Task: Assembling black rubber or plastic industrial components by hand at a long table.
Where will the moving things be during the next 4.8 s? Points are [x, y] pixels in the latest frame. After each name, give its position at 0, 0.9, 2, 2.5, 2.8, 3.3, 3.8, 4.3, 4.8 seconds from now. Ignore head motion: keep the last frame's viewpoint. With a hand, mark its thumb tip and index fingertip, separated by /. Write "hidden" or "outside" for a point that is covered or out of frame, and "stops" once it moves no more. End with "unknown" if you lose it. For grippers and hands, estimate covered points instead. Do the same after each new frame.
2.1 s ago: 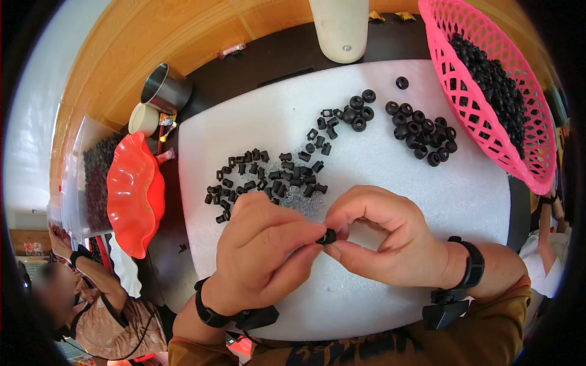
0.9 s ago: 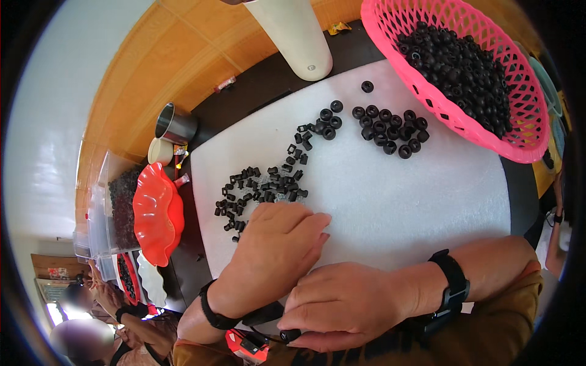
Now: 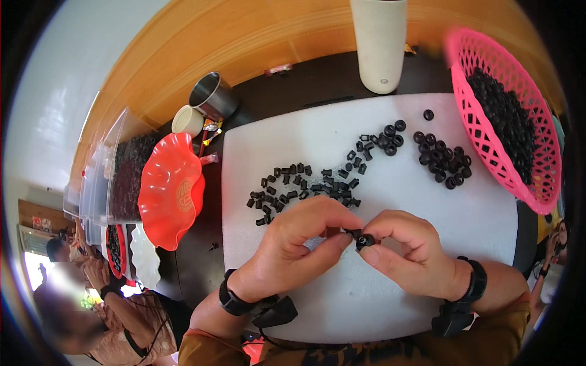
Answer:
small black plastic insert: [353, 233] [354, 214] [355, 232] [357, 233] [360, 238] hidden hidden hidden hidden
left hand: [340, 240]/[357, 222] [350, 228]/[358, 208] [350, 241]/[356, 225] [348, 242]/[354, 221] [345, 242]/[361, 218] [344, 244]/[364, 223] [352, 247]/[361, 216] [352, 248]/[362, 217] [340, 244]/[360, 224]

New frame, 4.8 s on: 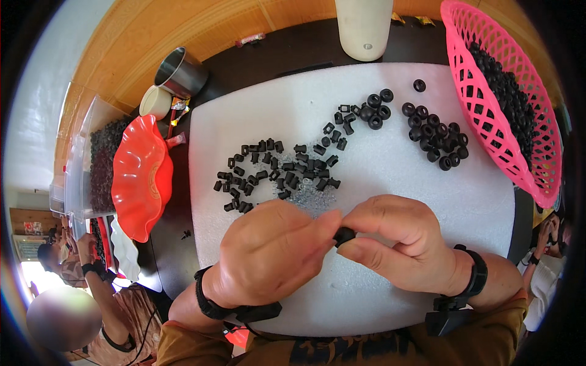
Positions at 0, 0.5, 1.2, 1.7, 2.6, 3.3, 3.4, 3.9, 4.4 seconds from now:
black round rubber ring: [344, 236] [343, 238] [345, 247] [339, 252] [344, 245] [346, 240] [346, 238] [342, 239] [338, 241]
left hand: [316, 234]/[339, 212] [331, 239]/[338, 206] [338, 243]/[340, 221] [340, 257]/[343, 221] [329, 254]/[342, 225] [322, 241]/[339, 224] [326, 242]/[342, 222] [341, 241]/[343, 215] [340, 251]/[337, 215]
right hand: [343, 254]/[341, 232] [348, 248]/[333, 238] [354, 248]/[332, 246] [351, 254]/[331, 253] [351, 253]/[335, 245] [343, 253]/[341, 237] [344, 253]/[341, 239] [349, 240]/[335, 241] [350, 242]/[330, 262]

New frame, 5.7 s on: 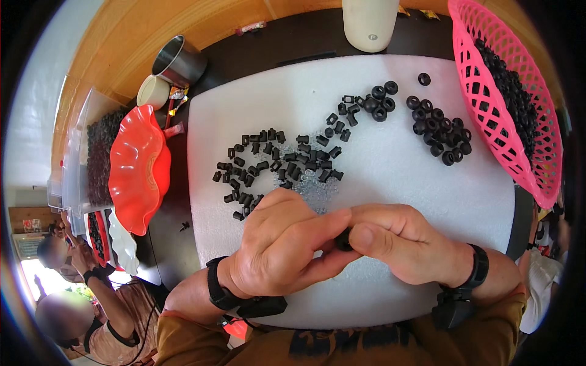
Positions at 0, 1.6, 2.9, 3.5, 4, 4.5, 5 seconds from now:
black round rubber ring: [344, 240] [345, 242] [336, 254] [360, 298] [453, 282] hidden hidden
small black plastic insert: hidden [337, 247] [326, 252] [350, 297] [449, 285] hidden hidden
black round rubber ring: [424, 79] [424, 79] [424, 79] [424, 79] [424, 79] [424, 79] [410, 110]
left hand: [343, 242]/[345, 215] [343, 244]/[323, 237] [319, 255]/[304, 239] [331, 299]/[314, 280] [466, 297]/[436, 266] [471, 22]/[453, 27] [424, 76]/[422, 62]
right hand: [355, 229]/[335, 255] [358, 226]/[354, 251] [370, 242]/[343, 260] [414, 298]/[375, 301] [390, 188]/[348, 236] [380, 157]/[346, 203] [408, 134]/[387, 170]

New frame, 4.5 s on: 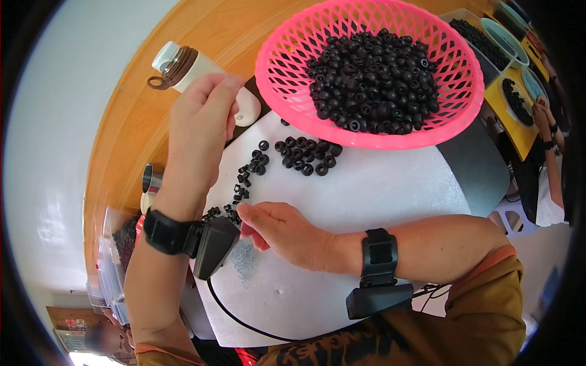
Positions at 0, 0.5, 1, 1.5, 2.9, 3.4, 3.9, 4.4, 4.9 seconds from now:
black round rubber ring: [285, 122] [271, 158] [256, 202] [241, 248] [240, 248] [257, 212] [257, 212] [256, 213] hidden
small black plastic insert: hidden hidden hidden hidden hidden hidden hidden [223, 222] [236, 226]
left hand: [238, 81]/[247, 86] [289, 117]/[288, 104] [234, 187]/[225, 170] [253, 257]/[233, 245] [235, 255]/[230, 248] [236, 260]/[237, 252] [230, 245]/[227, 236] [221, 229]/[219, 220] [232, 237]/[229, 230]
right hand: [238, 207]/[246, 240] [267, 179]/[263, 209] [256, 189]/[247, 216] [243, 241]/[238, 249] [245, 251]/[234, 247] [255, 208]/[250, 215] stops

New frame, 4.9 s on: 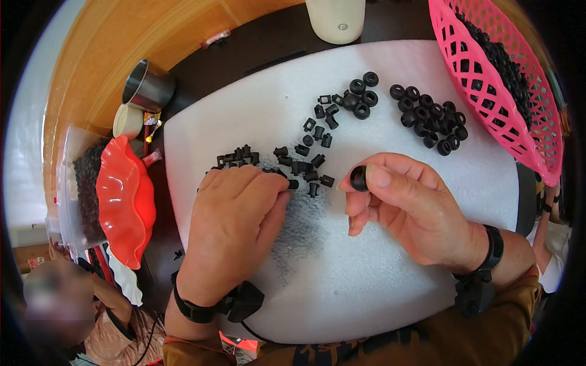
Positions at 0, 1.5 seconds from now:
small black plastic insert: [291, 184] [315, 212]
left hand: [278, 200]/[280, 189] [305, 222]/[314, 202]

